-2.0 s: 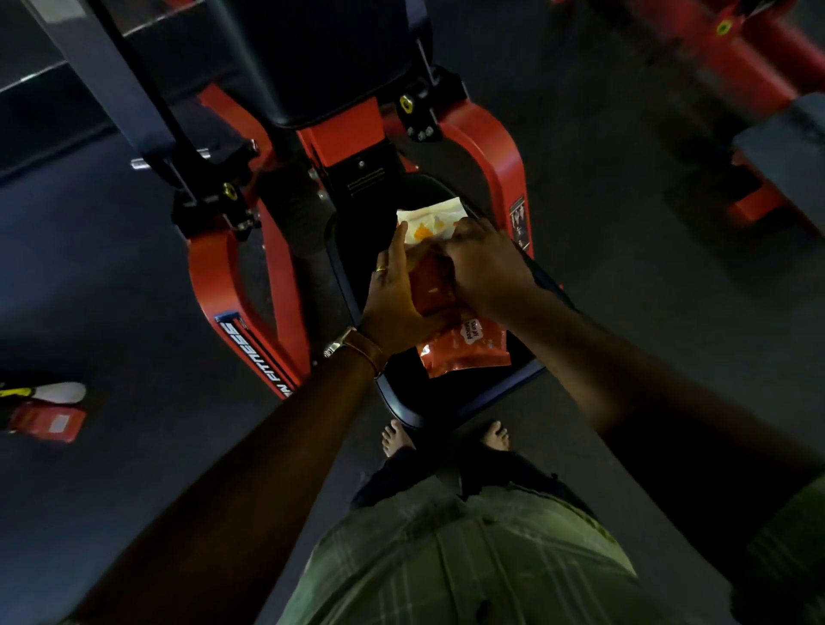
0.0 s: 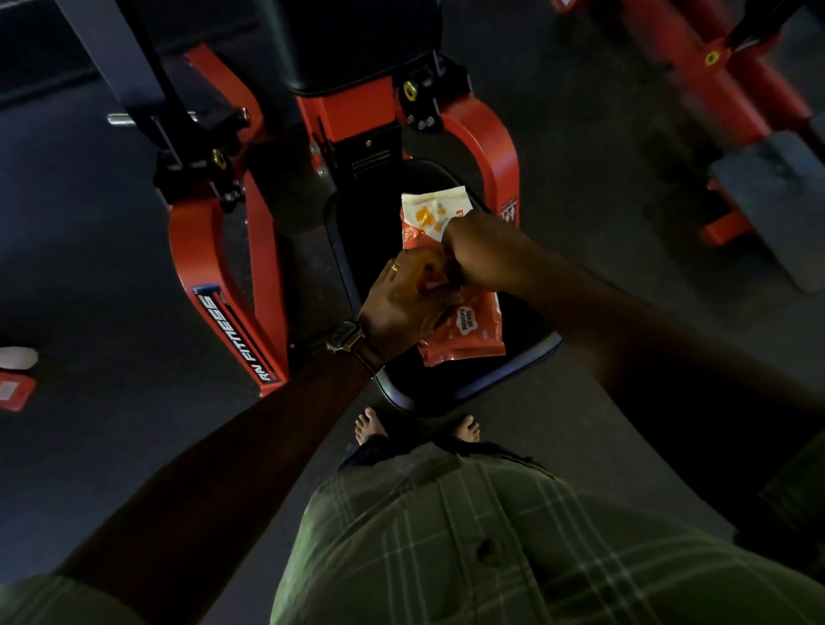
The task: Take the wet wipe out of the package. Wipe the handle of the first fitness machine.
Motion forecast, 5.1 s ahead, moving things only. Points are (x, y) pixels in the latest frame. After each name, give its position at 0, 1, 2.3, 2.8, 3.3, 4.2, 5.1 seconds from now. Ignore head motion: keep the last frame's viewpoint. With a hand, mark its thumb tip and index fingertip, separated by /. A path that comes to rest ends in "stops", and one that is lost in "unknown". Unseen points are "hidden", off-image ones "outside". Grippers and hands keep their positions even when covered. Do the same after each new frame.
orange and white wet wipe package: (449, 281) (452, 279) (460, 266) (460, 266) hidden hidden hidden
white wet wipe: hidden (502, 125) (263, 238) outside outside outside outside
left hand: (456, 293)/(443, 269) (452, 282)/(442, 252) (237, 234)/(236, 216) outside outside outside outside
right hand: (450, 264)/(452, 252) (582, 57)/(574, 64) (276, 195)/(289, 168) outside outside outside outside

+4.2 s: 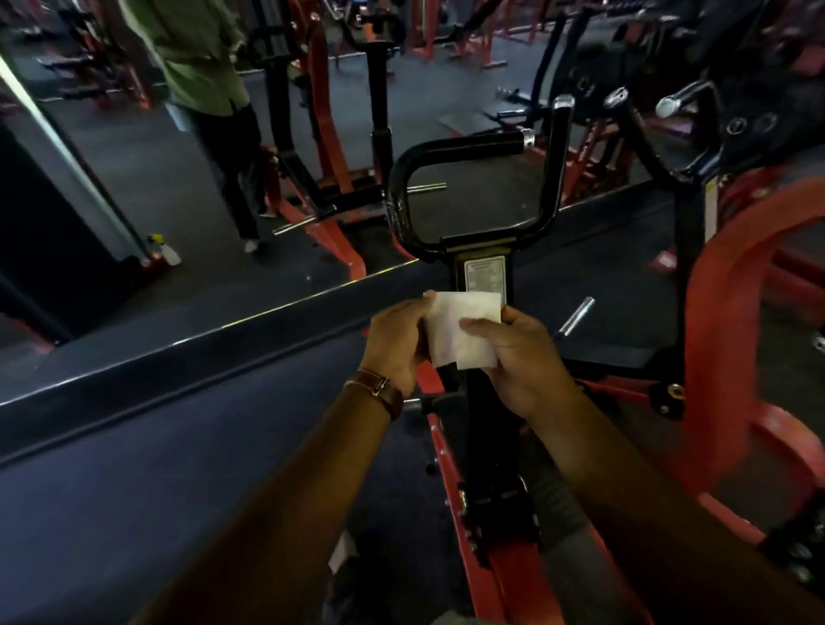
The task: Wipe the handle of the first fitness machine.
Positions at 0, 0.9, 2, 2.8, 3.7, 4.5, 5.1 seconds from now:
white wet wipe: (462, 327) (423, 237) (424, 231) (393, 247) (412, 223) (421, 231) (406, 242)
left hand: (432, 298)/(440, 307) (405, 235)/(436, 243) (386, 230)/(430, 240) (372, 217)/(428, 235) (373, 223)/(419, 239) (374, 220)/(417, 236) (374, 207)/(419, 224)
right hand: (462, 326)/(459, 308) (414, 257)/(424, 235) (431, 233)/(430, 240) (395, 250)/(394, 240) (411, 229)/(411, 218) (398, 230)/(394, 237) (406, 250)/(406, 226)

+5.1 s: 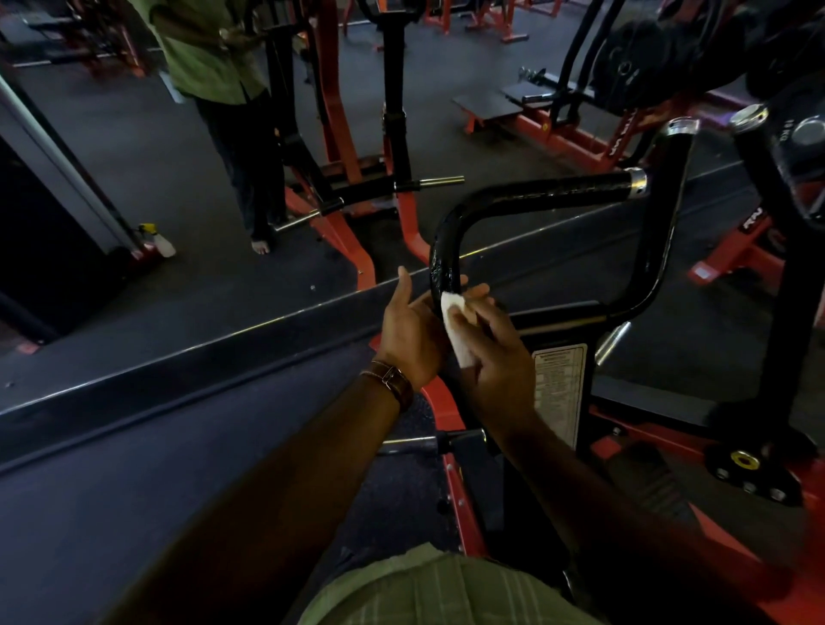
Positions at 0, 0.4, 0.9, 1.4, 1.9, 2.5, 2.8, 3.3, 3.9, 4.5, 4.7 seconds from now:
white wet wipe: (455, 325) (436, 315) (443, 308) (470, 275) (426, 264) (434, 276) (425, 280) (447, 275) (475, 265) (441, 273) (427, 262)
left hand: (409, 269)/(466, 286) (410, 265)/(469, 291) (412, 268)/(466, 293) (404, 266)/(455, 281) (398, 267)/(450, 281) (417, 250)/(461, 269) (411, 262)/(460, 274) (414, 254)/(474, 287) (424, 233)/(486, 261) (425, 217)/(492, 259) (416, 232)/(480, 253)
right hand: (453, 335)/(455, 303) (439, 317)/(438, 290) (451, 315)/(447, 279) (463, 261)/(444, 253) (456, 276)/(433, 266) (429, 281)/(435, 248) (421, 275)/(427, 258) (444, 285)/(456, 261) (469, 251)/(453, 252) (442, 282)/(449, 249) (400, 291)/(410, 263)

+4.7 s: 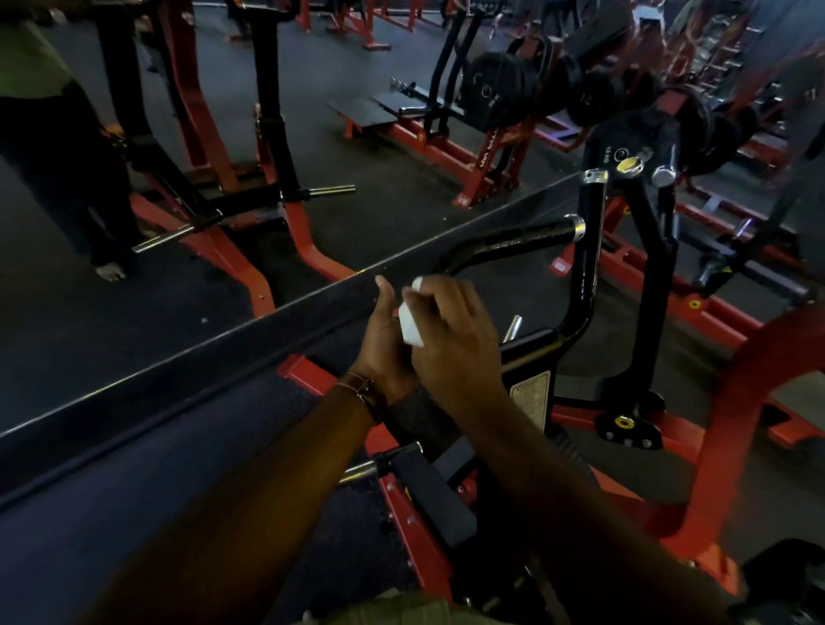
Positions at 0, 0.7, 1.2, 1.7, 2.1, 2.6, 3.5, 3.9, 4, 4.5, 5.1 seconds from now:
white wet wipe: (411, 317) (427, 328) (457, 307) (453, 288) (460, 250) (414, 273) (426, 260) (461, 284) (472, 266) (498, 224) (474, 250)
left hand: (386, 281)/(456, 299) (384, 294)/(450, 307) (394, 287)/(462, 299) (410, 268)/(462, 285) (418, 265)/(457, 296) (424, 291)/(445, 296) (444, 298)/(451, 304) (423, 281)/(450, 289) (429, 269)/(459, 284) (444, 239)/(463, 275) (465, 229)/(479, 267)
right hand: (385, 349)/(395, 319) (441, 331)/(436, 307) (457, 297)/(446, 282) (455, 290)/(453, 261) (453, 272)/(461, 244) (418, 276)/(430, 264) (456, 300)/(446, 266) (469, 271)/(477, 262) (477, 266)/(485, 254) (502, 230)/(501, 215) (491, 261)/(486, 230)

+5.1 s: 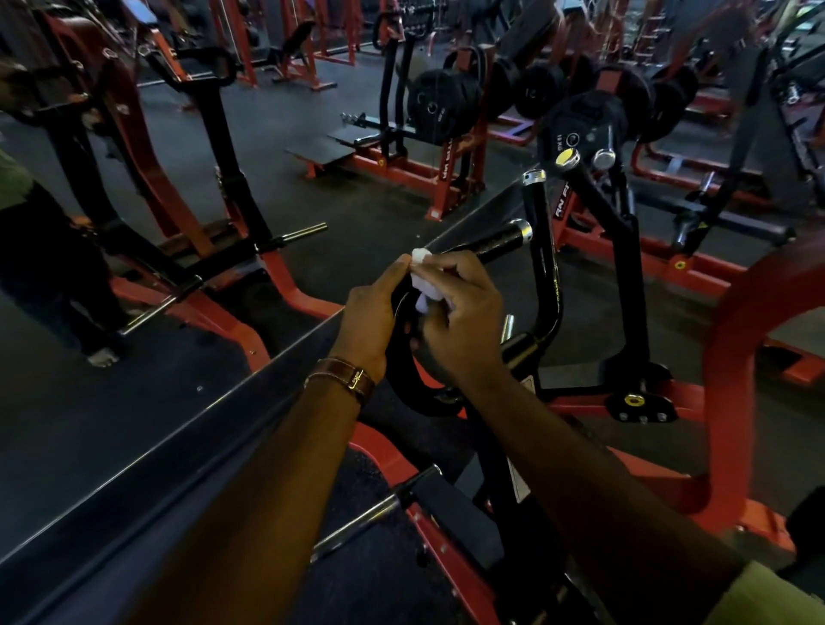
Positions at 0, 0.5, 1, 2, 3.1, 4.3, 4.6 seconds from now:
white wet wipe: (424, 277) (462, 284) (440, 310) (489, 245) (486, 285) (496, 260) (497, 267)
left hand: (409, 259)/(432, 293) (402, 258)/(414, 309) (400, 258)/(399, 312) (437, 283)/(418, 263) (443, 283)/(426, 258) (483, 269)/(444, 244) (459, 274)/(445, 242)
right hand: (443, 284)/(431, 256) (451, 288)/(454, 270) (441, 297)/(446, 284) (491, 255)/(489, 231) (485, 276)/(479, 264) (494, 278)/(497, 268) (482, 277)/(498, 260)

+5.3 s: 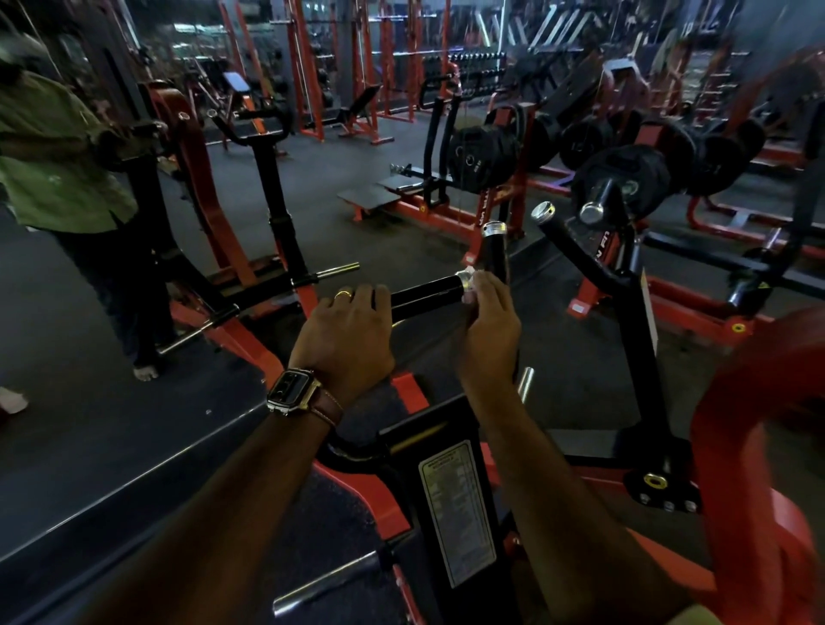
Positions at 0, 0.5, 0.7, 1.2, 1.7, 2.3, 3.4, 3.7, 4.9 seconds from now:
white wet wipe: (468, 286) (482, 299) (440, 264) (458, 272) (484, 311) (488, 386) (506, 396) (499, 413) hidden
left hand: (383, 330)/(377, 293) (380, 334)/(374, 294) (389, 337)/(373, 295) (380, 331)/(372, 289) (383, 329)/(382, 301) (482, 411)/(482, 394) (484, 396)/(470, 408) (484, 399)/(467, 400) (484, 418)/(474, 403)
right hand: (474, 300)/(473, 277) (466, 290)/(465, 278) (438, 291)/(430, 269) (470, 275)/(453, 266) (492, 309)/(488, 304) (482, 383)/(489, 370) (512, 403)/(508, 395) (494, 402)/(480, 393) (482, 360)/(486, 352)

